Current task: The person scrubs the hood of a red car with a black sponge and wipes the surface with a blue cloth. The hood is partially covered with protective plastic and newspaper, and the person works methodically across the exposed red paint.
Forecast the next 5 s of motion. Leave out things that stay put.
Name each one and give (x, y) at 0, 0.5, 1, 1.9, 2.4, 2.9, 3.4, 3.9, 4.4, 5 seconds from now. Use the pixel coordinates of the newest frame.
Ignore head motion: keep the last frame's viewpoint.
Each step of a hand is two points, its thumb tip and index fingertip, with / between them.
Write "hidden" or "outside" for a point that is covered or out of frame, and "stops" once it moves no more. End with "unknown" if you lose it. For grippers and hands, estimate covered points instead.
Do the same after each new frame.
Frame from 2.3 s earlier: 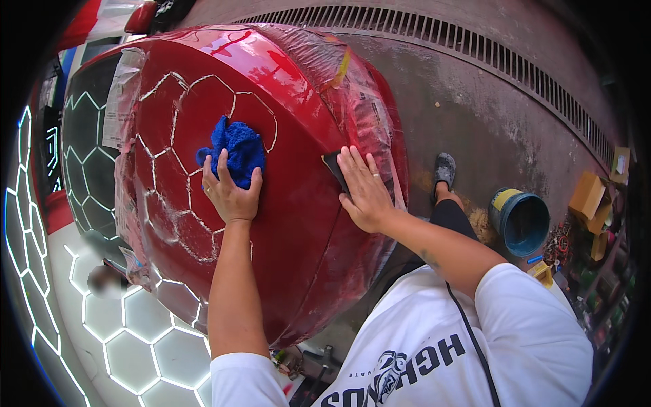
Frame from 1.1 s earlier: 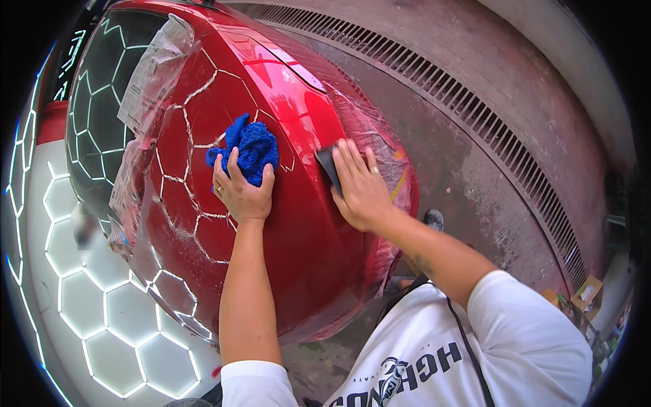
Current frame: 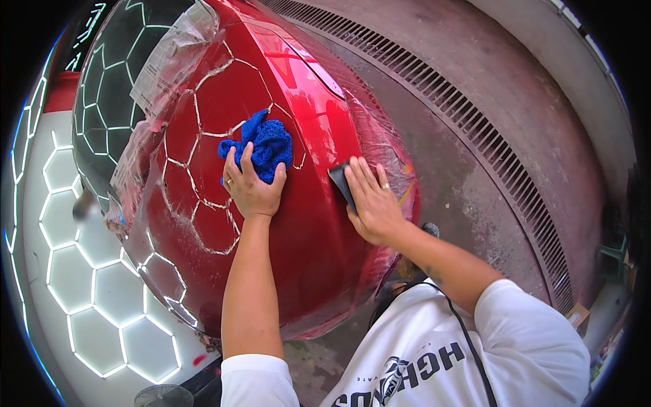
blue cloth: (260, 146) (264, 144) (267, 142) (267, 140) (269, 138) (263, 131) (262, 130) (262, 131) (265, 132) (267, 131)
black sponge block: (345, 184) (332, 131) (340, 123) (343, 133) (340, 112) (349, 269) (353, 180) (333, 202) (324, 172) (320, 163)
right hand: (346, 198)/(348, 159) (340, 156)/(343, 119) (341, 157)/(349, 118) (345, 155)/(351, 115) (340, 141)/(348, 106) (348, 285)/(355, 257) (349, 206)/(359, 173) (329, 223)/(342, 191) (323, 194)/(334, 161) (321, 194)/(330, 162)

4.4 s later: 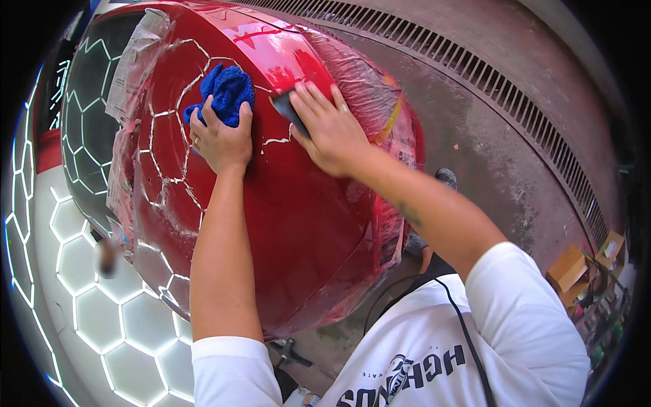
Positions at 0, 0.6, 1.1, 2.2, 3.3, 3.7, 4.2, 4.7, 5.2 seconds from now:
black sponge block: (291, 111) (283, 103) (294, 127) (308, 103) (328, 152) (328, 153) (321, 142) (268, 65) (368, 224)
right hand: (297, 135)/(299, 98) (295, 137)/(295, 99) (309, 163)/(306, 122) (315, 128)/(298, 99) (324, 170)/(311, 140) (324, 170)/(311, 138) (316, 158)/(301, 125) (265, 90)/(255, 69) (359, 248)/(353, 224)

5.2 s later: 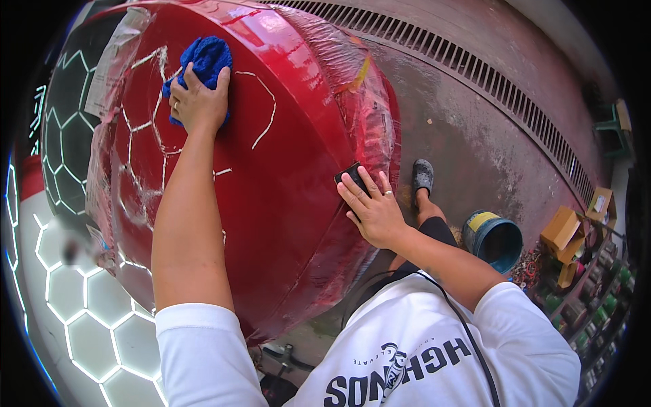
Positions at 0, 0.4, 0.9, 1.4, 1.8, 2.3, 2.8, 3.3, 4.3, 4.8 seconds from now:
blue cloth: (202, 69) (205, 66) (203, 75) (239, 99) (200, 95) (196, 70) (197, 64) (202, 59) stops
black sponge block: (353, 182) (347, 184) (339, 188) (331, 191) (328, 156) (296, 84) (285, 60) (269, 25) (257, 42) (240, 37)
left hand: (227, 70)/(187, 64) (227, 68)/(186, 63) (229, 77)/(190, 74) (251, 104)/(224, 103) (212, 91)/(184, 93) (210, 71)/(182, 74) (212, 65)/(185, 67) (213, 65)/(187, 66) (214, 59)/(186, 61) (220, 60)/(192, 60)

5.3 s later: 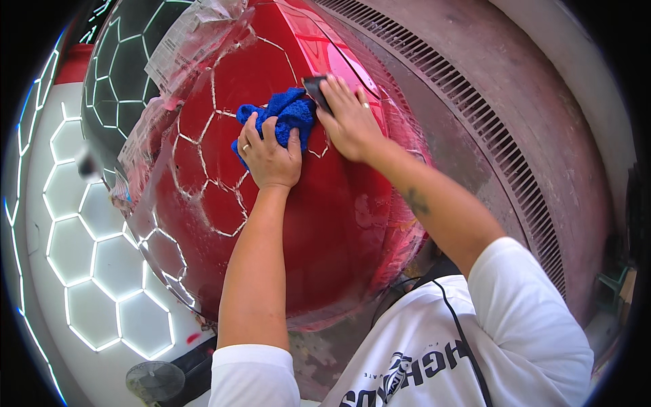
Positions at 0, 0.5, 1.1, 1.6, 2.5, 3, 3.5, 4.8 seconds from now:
blue cloth: (280, 119) (273, 124) (267, 130) (267, 127) (282, 113) (265, 136) (276, 128) hidden
black sponge block: (319, 94) (308, 101) (351, 198) (356, 190) (364, 111) (359, 137) (326, 76) (327, 127)
left hand: (291, 131)/(270, 119) (281, 136)/(264, 127) (276, 140)/(258, 132) (281, 134)/(261, 126) (292, 122)/(270, 113) (279, 146)/(259, 135) (287, 144)/(266, 130) unknown
right hand: (320, 131)/(326, 94) (314, 141)/(319, 103) (346, 207)/(350, 167) (358, 200)/(365, 162) (365, 146)/(370, 111) (367, 152)/(357, 115) (339, 110)/(333, 74) (329, 144)/(335, 106)

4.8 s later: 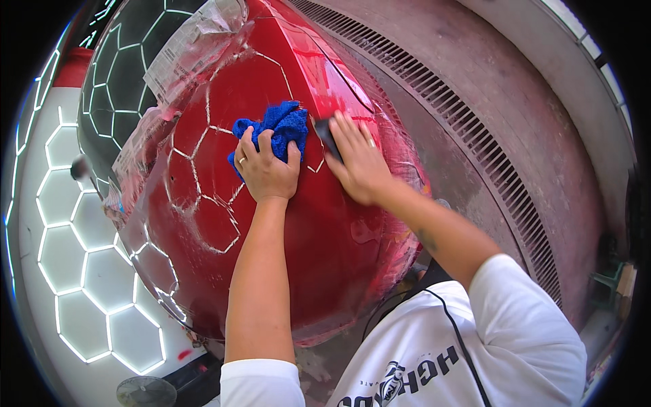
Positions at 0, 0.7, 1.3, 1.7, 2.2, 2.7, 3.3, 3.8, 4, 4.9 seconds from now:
blue cloth: hidden (270, 140) (275, 135) (275, 135) (278, 134) (280, 130) (271, 145) (285, 53) (304, 68) (248, 163)
black sponge block: (330, 137) (332, 181) (337, 174) (362, 197) (365, 146) (330, 85) (353, 53) (458, 106) (479, 118) (367, 192)
right hand: (332, 154)/(338, 117) (336, 208)/(335, 167) (339, 201)/(341, 160) (364, 217)/(362, 178) (375, 170)/(365, 133) (337, 110)/(337, 80) (361, 55)/(349, 62) (459, 114)/(462, 110) (474, 124)/(473, 119) (361, 209)/(373, 174)

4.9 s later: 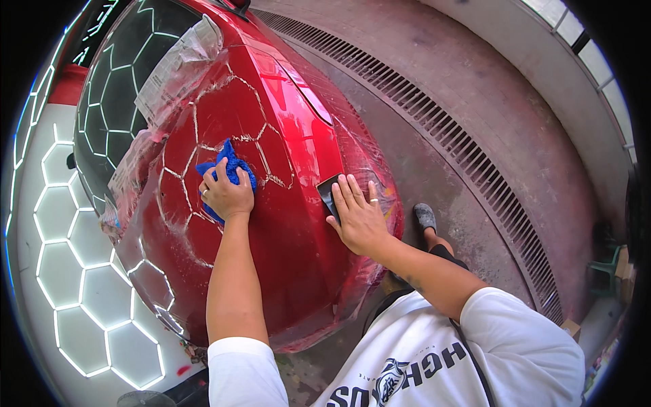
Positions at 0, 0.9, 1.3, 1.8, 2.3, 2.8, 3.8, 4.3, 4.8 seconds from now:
blue cloth: (228, 177) (234, 172) (231, 172) (237, 145) (235, 130) stops
black sponge block: (333, 197) (313, 122) (276, 75) (279, 103) (280, 101) (260, 66) (246, 66) (255, 83) (251, 64)
left hand: (237, 170)/(223, 160) (245, 167)/(230, 155) (245, 177)/(229, 161) (246, 140)/(229, 136) (246, 128)/(228, 122) (247, 124)/(231, 118) stops
right hand: (328, 213)/(338, 181) (322, 144)/(318, 113) (281, 90)/(282, 69) (288, 120)/(284, 92) (288, 116)/(285, 88) (269, 86)/(266, 63) (252, 80)/(251, 55) (266, 99)/(259, 71) (269, 80)/(252, 56)

